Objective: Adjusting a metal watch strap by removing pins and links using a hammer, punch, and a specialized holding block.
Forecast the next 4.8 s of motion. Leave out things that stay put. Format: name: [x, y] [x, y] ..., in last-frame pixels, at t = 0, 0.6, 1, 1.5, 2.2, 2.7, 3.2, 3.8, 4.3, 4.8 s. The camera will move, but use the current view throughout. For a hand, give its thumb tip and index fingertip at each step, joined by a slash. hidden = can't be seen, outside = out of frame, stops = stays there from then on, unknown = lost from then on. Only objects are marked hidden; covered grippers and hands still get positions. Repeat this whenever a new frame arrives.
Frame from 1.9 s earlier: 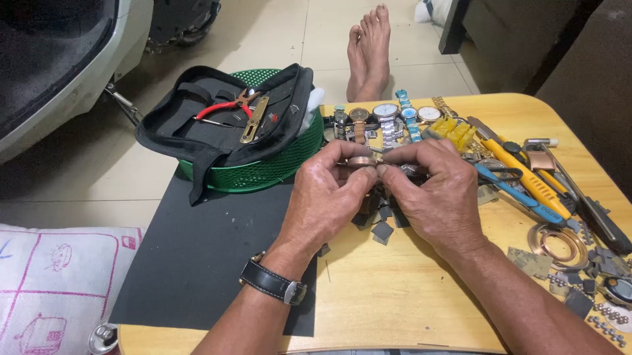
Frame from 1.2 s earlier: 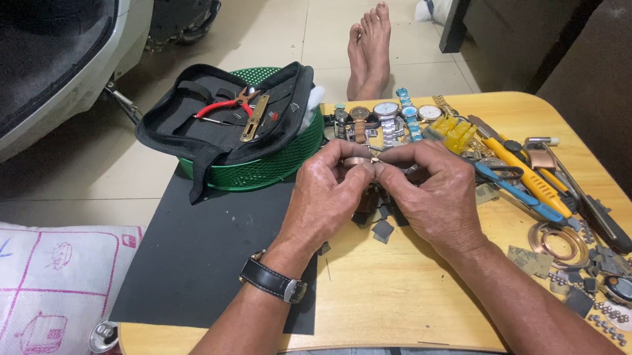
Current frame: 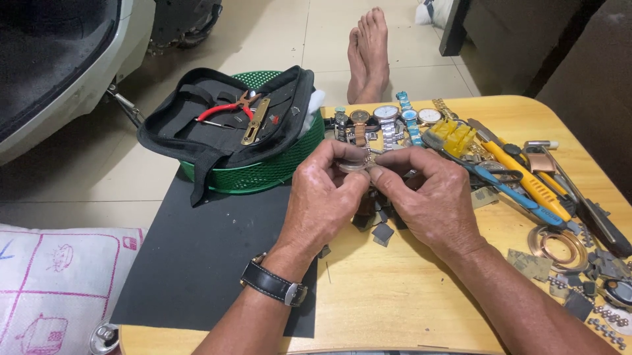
rose-gold watch with metal strap: [352, 166] [350, 162] [349, 162] [349, 163] [352, 165] [350, 166] [350, 163] [355, 161] [385, 195] [378, 193]
yellow plastic holding block: [452, 136] [452, 136] [452, 136] [452, 136] [452, 136] [452, 136] [450, 115] [389, 216] [394, 222] [394, 222]
left hand: [357, 181]/[364, 160] [363, 173]/[359, 156] [364, 174]/[360, 157] [367, 173]/[361, 160] [365, 177]/[368, 161] [366, 165]/[366, 161] [366, 168]/[367, 157] [371, 165]/[372, 152] [398, 212]/[401, 194] [385, 208]/[389, 197]
right hand: [373, 173]/[375, 160] [378, 170]/[376, 161] [378, 172]/[375, 162] [379, 171]/[375, 164] [379, 170]/[375, 162] [467, 146]/[473, 92] [453, 133]/[471, 96] [401, 239]/[393, 208] [405, 207]/[388, 174] [415, 204]/[417, 204]

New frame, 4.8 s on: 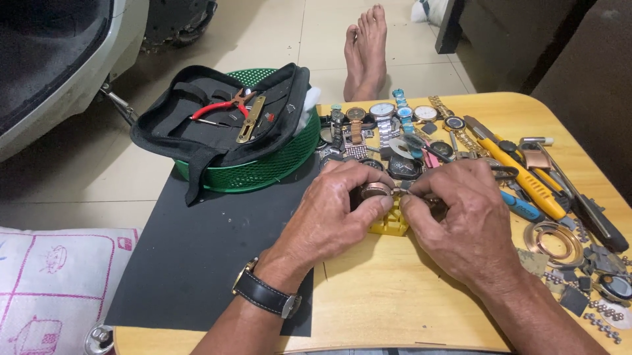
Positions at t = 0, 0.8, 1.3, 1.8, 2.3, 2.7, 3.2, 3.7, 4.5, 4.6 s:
rose-gold watch with metal strap: [375, 191] [375, 190] [374, 191] [375, 189] [375, 189] [378, 189] [378, 188] [377, 189] [374, 185] [368, 178]
small white-tipped hammer: [535, 141] [535, 141] [535, 141] [535, 141] [535, 141] [535, 141] [535, 141] [529, 137] [563, 87] [510, 102]
left hand: [383, 205]/[386, 195] [384, 205]/[386, 195] [384, 206]/[386, 196] [382, 204]/[384, 197] [384, 203]/[386, 196] [384, 203]/[387, 195] [385, 201]/[388, 195] [386, 200]/[387, 196] [384, 197]/[387, 192] [377, 187]/[381, 184]
right hand: [413, 202]/[415, 202] [409, 203]/[403, 193] [408, 202]/[404, 191] [406, 198]/[405, 197] [406, 197]/[406, 194] [409, 197]/[408, 195] [546, 153]/[565, 140] [537, 148]/[575, 142] [587, 130]/[590, 111] [511, 144]/[521, 135]

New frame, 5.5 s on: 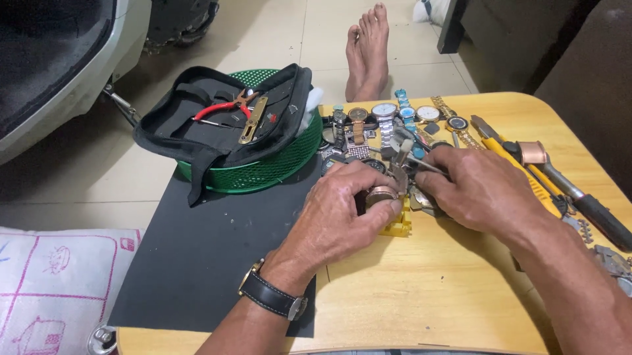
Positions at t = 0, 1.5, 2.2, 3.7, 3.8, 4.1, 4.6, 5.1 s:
small white-tipped hammer: [403, 155] [443, 110] [451, 131] [434, 151] stops
right hand: [424, 176]/[434, 186] [437, 149]/[429, 137] [431, 157]/[437, 147] [423, 162]/[440, 135] stops

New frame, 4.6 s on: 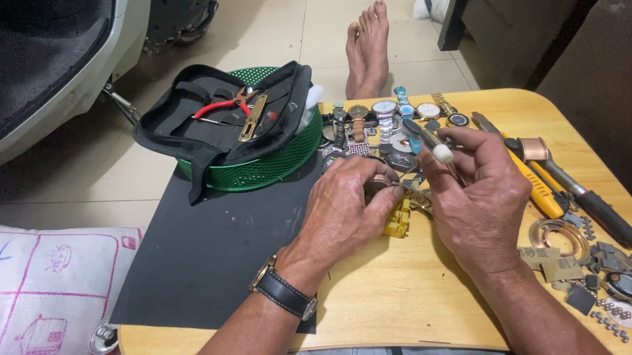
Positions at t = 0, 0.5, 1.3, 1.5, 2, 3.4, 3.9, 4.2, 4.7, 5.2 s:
rose-gold watch with metal strap: [380, 181] [381, 184] [380, 184] [358, 171] [309, 154] [307, 152] [308, 154] [282, 152] [295, 155] [295, 154]
small white-tipped hammer: [433, 146] [435, 148] [464, 139] [459, 148] [416, 175] [430, 163] [415, 169] [420, 165] [370, 161] [423, 136]
square silver watch case: hidden hidden hidden hidden [355, 176] [355, 176] [355, 176] [355, 176] [351, 176] [393, 161]
left hand: [394, 194]/[391, 191] [395, 195]/[391, 191] [397, 192]/[393, 189] [377, 169]/[376, 163] [330, 141]/[323, 136] [329, 141]/[323, 137] [330, 142]/[323, 136] [301, 131]/[296, 132] [314, 135]/[312, 136] [313, 134]/[312, 134]
right hand: [426, 158]/[446, 133] [424, 159]/[444, 133] [452, 137]/[471, 120] [460, 156]/[468, 118] [431, 187]/[431, 166] [429, 186]/[435, 190] [418, 193]/[430, 203] [422, 184]/[412, 184] [361, 182]/[381, 188] [409, 162]/[419, 172]

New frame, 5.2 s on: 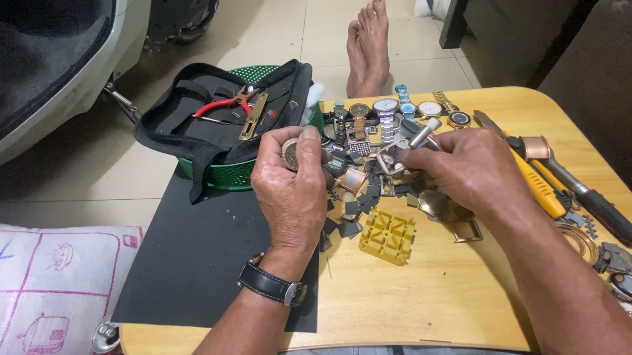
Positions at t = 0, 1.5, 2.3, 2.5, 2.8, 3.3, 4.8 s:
rose-gold watch with metal strap: [293, 154] [310, 156] [312, 157] [311, 157] [312, 157] [312, 157] [326, 161]
small white-tipped hammer: [423, 135] [492, 114] [500, 108] [499, 105] [493, 110] [457, 116] [499, 76]
left hand: [312, 133]/[311, 134] [330, 142]/[328, 140] [331, 141]/[329, 141] [331, 142]/[329, 141] [333, 142]/[329, 141] [334, 142]/[330, 141] [347, 147]/[346, 123]
right hand: [409, 161]/[419, 171] [480, 152]/[485, 144] [482, 134]/[473, 139] [481, 126]/[480, 135] [478, 132]/[487, 139] [457, 142]/[463, 142] [478, 101]/[477, 96]

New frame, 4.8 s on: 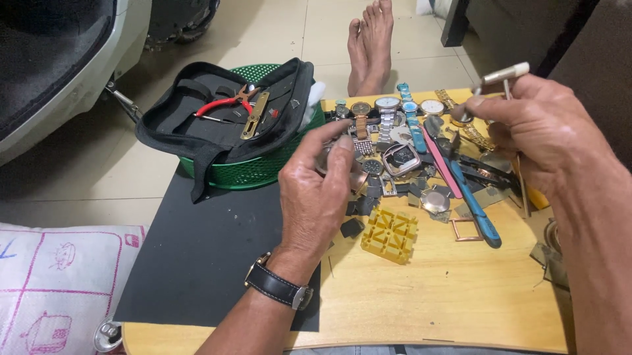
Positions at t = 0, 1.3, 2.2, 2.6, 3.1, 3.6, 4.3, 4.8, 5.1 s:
rose-gold watch with metal strap: [328, 161] [355, 174] [370, 175] [353, 170] [374, 180] [372, 191] [377, 189] stops
small white-tipped hammer: [504, 75] [435, 103] [444, 111] [424, 140] [428, 134] [438, 126] [422, 142] stops
thin metal pin punch: [472, 102] [396, 145] [397, 149] [400, 182] [396, 167] [396, 180] [396, 176] stops
left hand: [350, 147]/[348, 122] [386, 162]/[384, 158] [380, 180]/[377, 134] [358, 173]/[358, 130] [380, 183]/[380, 155] [385, 201]/[387, 185] [387, 200]/[378, 159] [383, 198]/[380, 154] [382, 197]/[379, 151]
right hand: [482, 100]/[481, 96] [417, 122]/[418, 132] [421, 133]/[423, 139] [407, 165]/[405, 182] [419, 147]/[414, 157] [414, 153]/[419, 168] [405, 164]/[412, 180] stops

